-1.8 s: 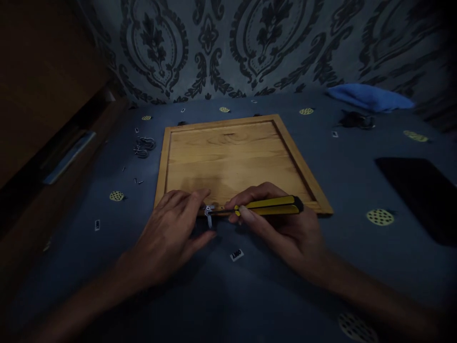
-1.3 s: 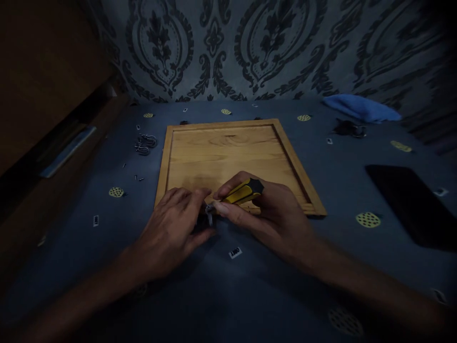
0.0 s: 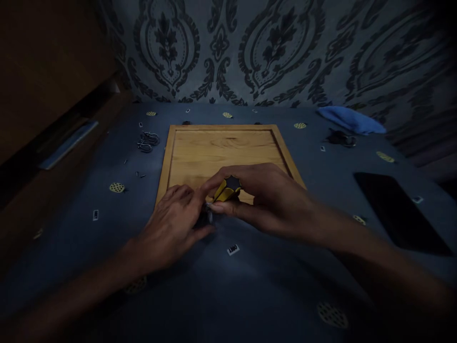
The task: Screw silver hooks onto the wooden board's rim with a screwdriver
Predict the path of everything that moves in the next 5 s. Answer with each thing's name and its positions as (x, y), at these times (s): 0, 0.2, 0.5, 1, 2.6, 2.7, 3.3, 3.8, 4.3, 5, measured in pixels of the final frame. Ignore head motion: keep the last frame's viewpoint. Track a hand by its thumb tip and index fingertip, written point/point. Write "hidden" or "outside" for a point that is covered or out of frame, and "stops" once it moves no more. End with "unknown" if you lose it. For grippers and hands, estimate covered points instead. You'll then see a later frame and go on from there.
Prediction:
left hand: (210, 223)/(215, 192) (212, 220)/(215, 183) (221, 199)/(247, 166) (228, 198)/(246, 176) unknown
right hand: (203, 207)/(213, 208) (205, 205)/(206, 199) (210, 203)/(208, 134) (235, 229)/(219, 214) (222, 229)/(206, 222) stops

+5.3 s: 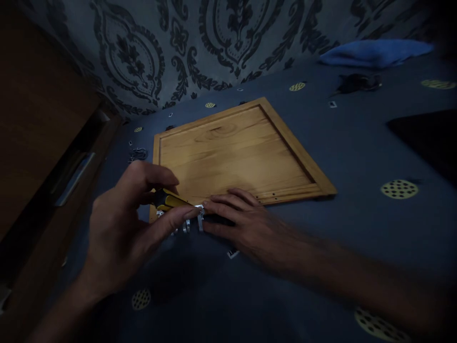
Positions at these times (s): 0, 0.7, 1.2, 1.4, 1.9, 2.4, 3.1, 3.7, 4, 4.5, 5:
yellow and black screwdriver: (171, 200) (172, 197) (166, 193) (169, 196) (175, 200) (168, 199) (147, 191) (145, 189) (147, 191) (148, 190) (153, 190)
left hand: (189, 200)/(181, 189) (187, 202)/(181, 193) (178, 198)/(176, 189) (180, 199)/(178, 190) (192, 203)/(181, 194) (180, 202)/(172, 193) (158, 195)/(156, 190) (157, 192)/(150, 190) (162, 194)/(155, 193) (168, 192)/(159, 190) (169, 192)/(163, 191)
right hand: (218, 230)/(197, 227) (219, 233)/(196, 226) (220, 232)/(198, 226) (218, 232)/(197, 227) (218, 232)/(197, 226) (220, 231)/(199, 228) (226, 230)/(199, 227) (225, 212)/(192, 206) (200, 199)/(177, 184) (196, 201)/(178, 189) (195, 204)/(178, 196)

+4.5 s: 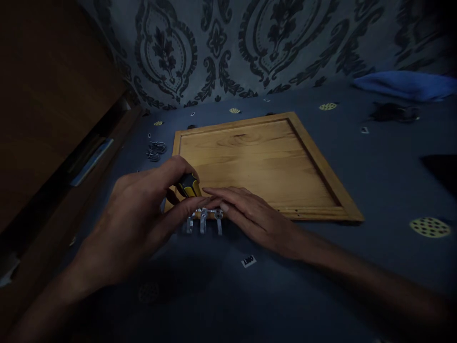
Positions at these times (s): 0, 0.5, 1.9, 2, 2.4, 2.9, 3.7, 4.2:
yellow and black screwdriver: (191, 188) (195, 189) (193, 192) (194, 192) (194, 193) (191, 192) (180, 186) (184, 193)
left hand: (216, 194)/(199, 189) (216, 194)/(201, 191) (223, 197)/(193, 191) (223, 199)/(193, 190) (211, 201)/(209, 186) (205, 198)/(204, 192) (204, 196)/(190, 185) (207, 199)/(195, 192)
right hand: (221, 205)/(201, 190) (219, 207)/(200, 196) (217, 207)/(199, 200) stops

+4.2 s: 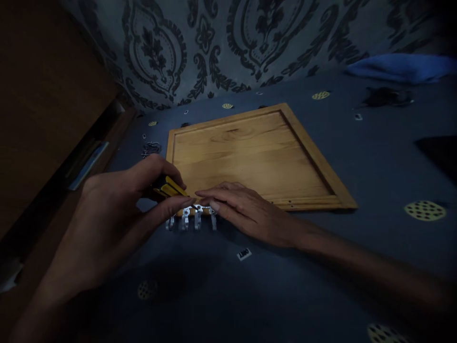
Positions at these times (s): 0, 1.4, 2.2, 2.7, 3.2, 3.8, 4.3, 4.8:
yellow and black screwdriver: (170, 189) (180, 196) (183, 202) (182, 203) (179, 196) (175, 198) (175, 198) (163, 192)
left hand: (192, 194)/(181, 187) (198, 201)/(190, 197) (204, 207)/(182, 208) (205, 203)/(165, 216) (198, 199)/(193, 192) (189, 205)/(185, 198) (198, 207)/(180, 201) (174, 200)/(170, 189)
right hand: (208, 203)/(193, 197) (208, 203)/(192, 198) (207, 205)/(192, 198) (208, 204)/(192, 199) (217, 216)/(196, 214) (206, 266)/(203, 271) (205, 264)/(206, 273) (206, 268)/(201, 271)

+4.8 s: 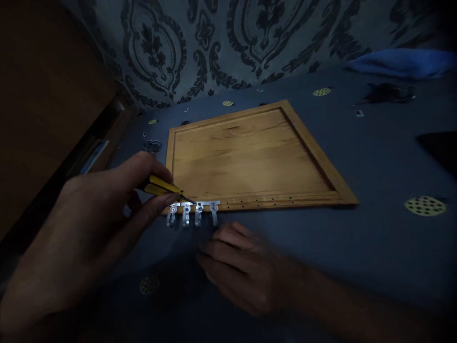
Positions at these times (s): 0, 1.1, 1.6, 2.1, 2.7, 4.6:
yellow and black screwdriver: (164, 188) (182, 194) (185, 198) (181, 197) (175, 196) (149, 178)
left hand: (175, 195)/(171, 185) (202, 199)/(189, 191) (190, 201)/(196, 203) unknown

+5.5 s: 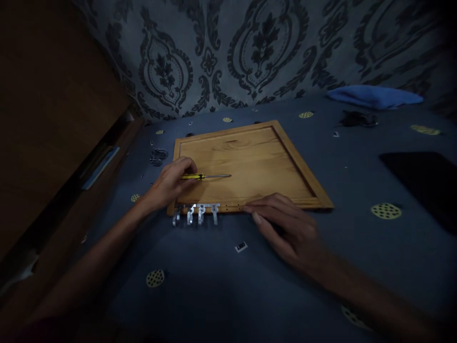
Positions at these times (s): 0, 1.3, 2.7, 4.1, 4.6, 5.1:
silver metal hook: hidden (157, 163) (154, 162) (158, 173) (156, 176) (155, 177)
left hand: (196, 178)/(194, 177) (145, 171)/(143, 165) (150, 164)/(150, 157) (152, 171)/(150, 165) (150, 174)/(148, 168) (148, 175)/(147, 169)
right hand: (257, 213)/(244, 214) (256, 202)/(252, 206) (261, 202)/(256, 206) (256, 200)/(253, 204) (257, 202)/(255, 204) (250, 198)/(253, 207)

